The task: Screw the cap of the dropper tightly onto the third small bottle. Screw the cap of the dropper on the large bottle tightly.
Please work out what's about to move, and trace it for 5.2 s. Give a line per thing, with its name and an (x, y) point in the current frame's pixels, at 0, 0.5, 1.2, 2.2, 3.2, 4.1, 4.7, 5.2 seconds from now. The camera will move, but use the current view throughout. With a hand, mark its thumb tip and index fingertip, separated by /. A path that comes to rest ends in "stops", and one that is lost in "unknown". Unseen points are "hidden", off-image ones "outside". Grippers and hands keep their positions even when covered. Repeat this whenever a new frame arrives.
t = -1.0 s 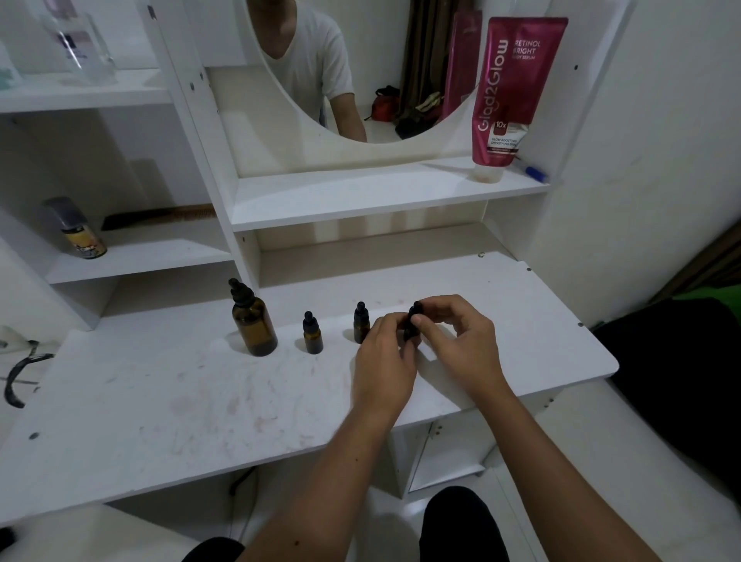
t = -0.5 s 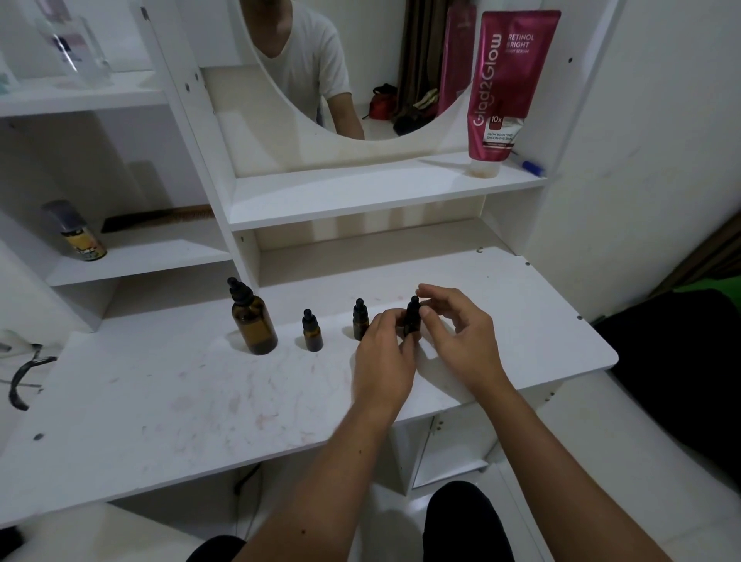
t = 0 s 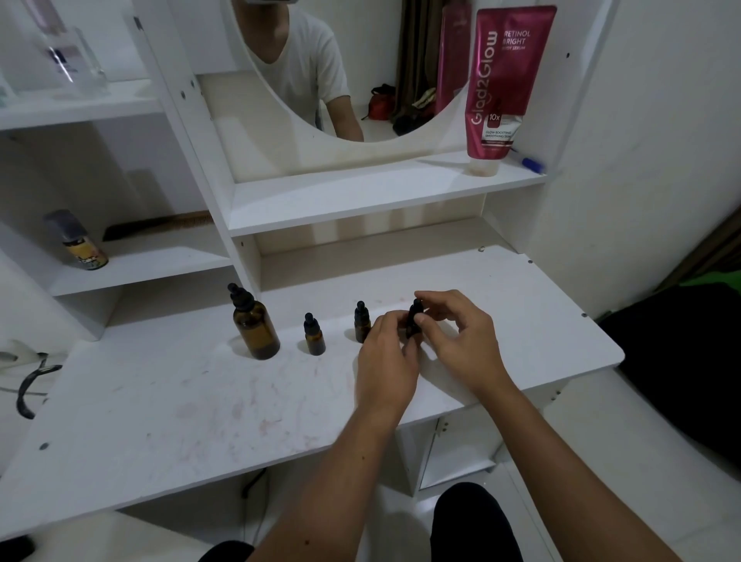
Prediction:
left hand: (415, 330)/(414, 315) (416, 332)/(415, 316) (412, 332)/(413, 321) (330, 374)/(316, 352) (262, 344)/(245, 321) stops
right hand: (423, 316)/(419, 293) (427, 313)/(418, 297) (419, 317)/(416, 309) (418, 321)/(431, 291) (242, 301)/(247, 284) (243, 302)/(244, 291) (246, 299)/(242, 279) (245, 305)/(256, 289)

